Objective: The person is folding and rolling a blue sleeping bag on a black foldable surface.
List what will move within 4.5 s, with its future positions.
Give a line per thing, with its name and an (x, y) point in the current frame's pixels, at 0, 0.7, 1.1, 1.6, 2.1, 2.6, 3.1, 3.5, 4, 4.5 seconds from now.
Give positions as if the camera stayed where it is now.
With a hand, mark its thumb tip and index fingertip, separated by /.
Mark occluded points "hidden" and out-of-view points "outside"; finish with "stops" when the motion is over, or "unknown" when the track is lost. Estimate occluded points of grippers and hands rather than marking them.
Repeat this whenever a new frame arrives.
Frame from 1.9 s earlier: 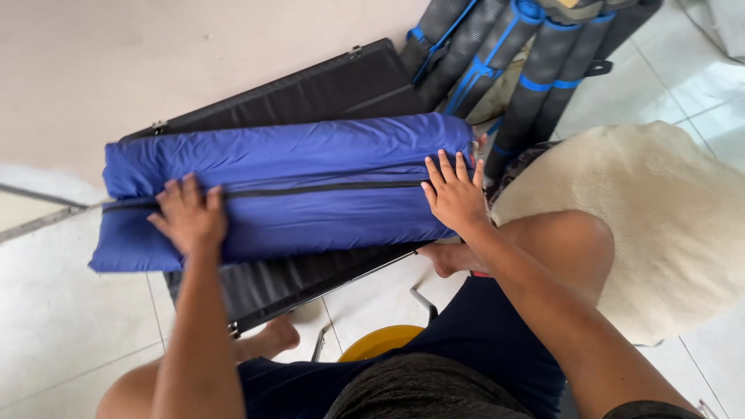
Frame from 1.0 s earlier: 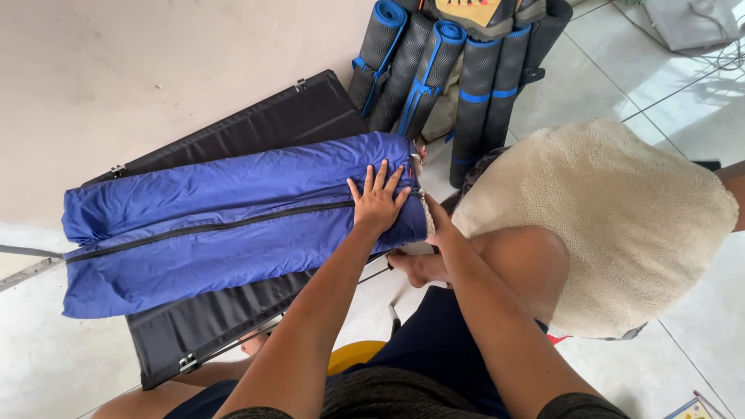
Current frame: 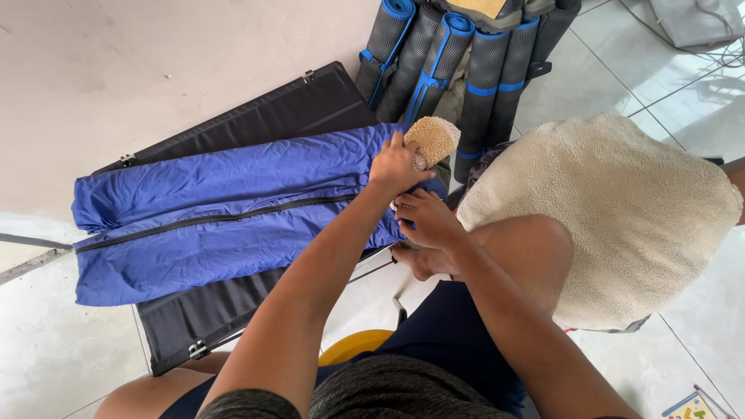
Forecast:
left hand: (432, 176)/(417, 149) (391, 191)/(366, 175) (402, 168)/(385, 157) (365, 176)/(374, 178) (352, 167)/(345, 141) (382, 114)/(392, 117) (355, 160)/(361, 165) (344, 183)/(349, 183) (359, 195)/(360, 180) (317, 186)/(328, 185)
right hand: (401, 223)/(398, 219) (428, 238)/(435, 227) (423, 228)/(432, 220) (429, 228)/(444, 216) (418, 246)/(440, 262) (437, 218)/(439, 208) (437, 257)/(436, 249) (426, 260)/(424, 243) (416, 193)/(436, 196) (424, 194)/(423, 217)

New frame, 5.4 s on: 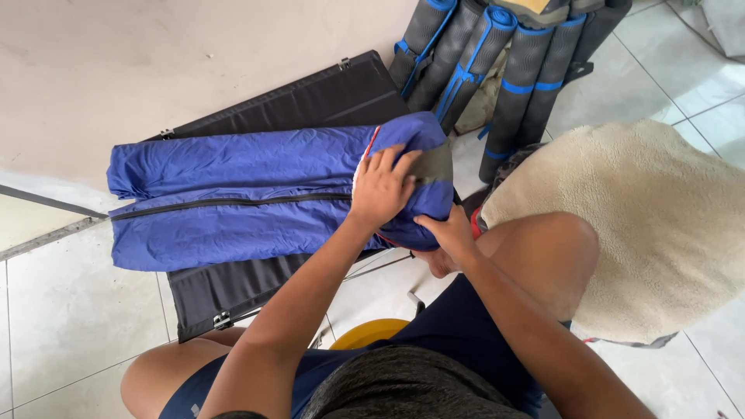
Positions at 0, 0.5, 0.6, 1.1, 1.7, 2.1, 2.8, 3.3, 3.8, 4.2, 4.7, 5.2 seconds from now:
blue sleeping bag: (283, 194) (284, 197) (284, 194) (286, 190) (290, 194) (289, 190) (286, 193) (290, 191) (281, 186) (276, 184) stops
left hand: (411, 180)/(419, 153) (418, 185)/(425, 162) (403, 177)/(409, 153) (400, 151)/(410, 127) (370, 136)/(372, 141) (414, 172)/(416, 146) (419, 155)/(417, 126) (253, 228)/(218, 214) (225, 200)/(204, 176) (266, 207)/(253, 181) (406, 286)/(402, 224) (420, 265)/(396, 208)
right hand: (408, 216)/(434, 199) (423, 179)/(442, 180) (431, 181)/(445, 182) (383, 221)/(387, 199) (385, 219)/(388, 192) (406, 197)/(405, 190) (401, 197)/(416, 176) (392, 147)/(396, 118) (353, 153)/(375, 142) (373, 161)/(370, 142) (449, 205)/(412, 189) (437, 201)/(407, 194)

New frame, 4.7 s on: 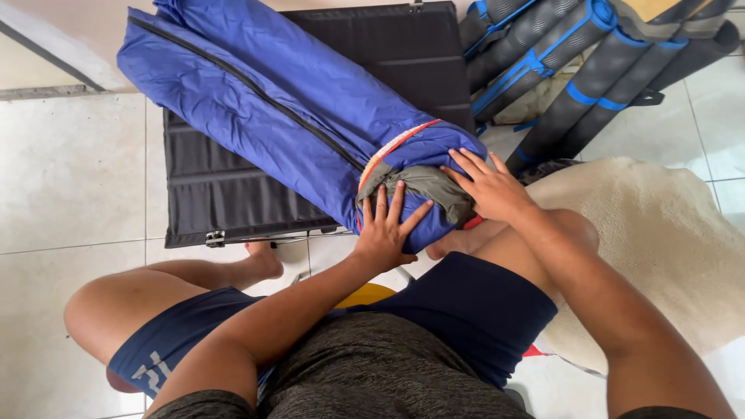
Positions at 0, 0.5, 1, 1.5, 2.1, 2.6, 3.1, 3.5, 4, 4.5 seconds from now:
left hand: (411, 262)/(431, 200) (431, 246)/(428, 182) (427, 247)/(413, 186) (393, 260)/(400, 211) (408, 221)/(405, 187) (390, 232)/(393, 198) (378, 249)/(381, 190) (393, 241)/(371, 202) (372, 234)/(375, 215) (369, 230)/(377, 212)
right hand: (480, 196)/(448, 167) (468, 187)/(440, 170) (461, 226)/(419, 190) (434, 210)/(409, 194) (439, 210)/(416, 181) (443, 179)/(421, 161) (443, 178)/(417, 170) (445, 179)/(421, 172) (429, 181)/(392, 162) (402, 235)/(381, 194)

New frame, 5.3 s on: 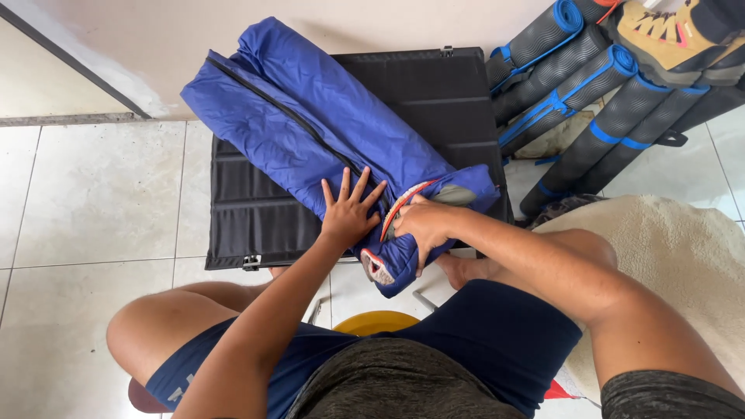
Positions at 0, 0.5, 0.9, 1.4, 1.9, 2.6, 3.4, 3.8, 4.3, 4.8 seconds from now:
blue sleeping bag: (343, 149) (344, 152) (344, 148) (342, 151) (341, 154) (365, 150) (358, 147) (356, 151) (363, 157) (373, 156)
left hand: (376, 216)/(385, 183) (381, 219)/(388, 203) (399, 282)/(378, 233) (380, 259)/(370, 242) (360, 259)/(358, 236) (383, 223)/(399, 179) (345, 253)/(336, 216) (331, 235)/(337, 219) (327, 199)/(326, 164) (356, 202)/(378, 169)
right hand: (418, 279)/(405, 243) (379, 241)/(397, 233) (388, 216)/(395, 211) (439, 230)/(410, 192) (404, 264)/(372, 213) (388, 263)/(364, 224) (375, 241)/(365, 199) (407, 249)/(388, 197) (404, 256)/(387, 214) (365, 261)/(359, 212)

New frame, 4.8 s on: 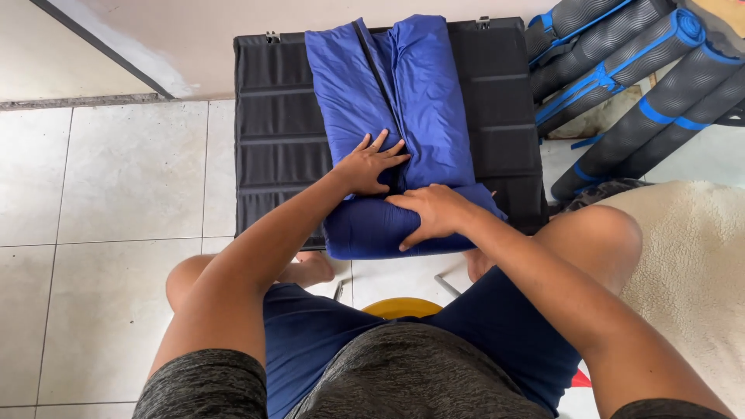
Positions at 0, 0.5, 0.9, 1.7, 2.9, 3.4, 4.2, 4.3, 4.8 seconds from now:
blue sleeping bag: (405, 142) (399, 138) (402, 140) (409, 147) (410, 149) (401, 151) (408, 161) stops
left hand: (386, 190)/(409, 155) (384, 172)/(388, 151) (355, 193)/(348, 193) (373, 169)/(394, 148) (393, 162)/(403, 158) (385, 207)/(369, 194) (371, 168)/(363, 182) (358, 152)/(365, 145) (377, 113)/(387, 113)
right hand: (398, 253)/(390, 201) (398, 227)/(387, 196) (395, 227)/(396, 194) (408, 248)/(390, 197) (402, 214)/(392, 195) (405, 235)/(386, 180) (406, 248)/(390, 183) (403, 244)/(386, 180) (399, 243)/(387, 182)

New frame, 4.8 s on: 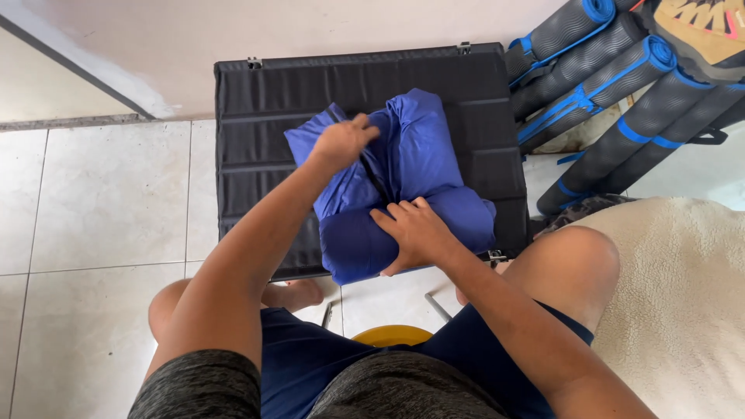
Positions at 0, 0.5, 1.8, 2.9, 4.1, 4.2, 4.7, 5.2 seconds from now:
blue sleeping bag: (396, 190) (406, 191) (399, 207) (400, 208) (412, 227) (408, 220) (402, 220) (403, 233)
left hand: (359, 141)/(370, 140) (391, 131)/(427, 129) (384, 198)/(402, 178) (390, 151)/(369, 112) (399, 171)/(403, 172) (398, 174)/(406, 169) (371, 188)/(376, 171) (386, 186)/(420, 179)
right hand: (384, 276)/(370, 213) (383, 273)/(368, 215) (374, 255)/(364, 229) (387, 285)/(374, 220) (386, 276)/(375, 228) (385, 262)/(375, 220) (379, 243)/(367, 219) (371, 252)/(376, 214)

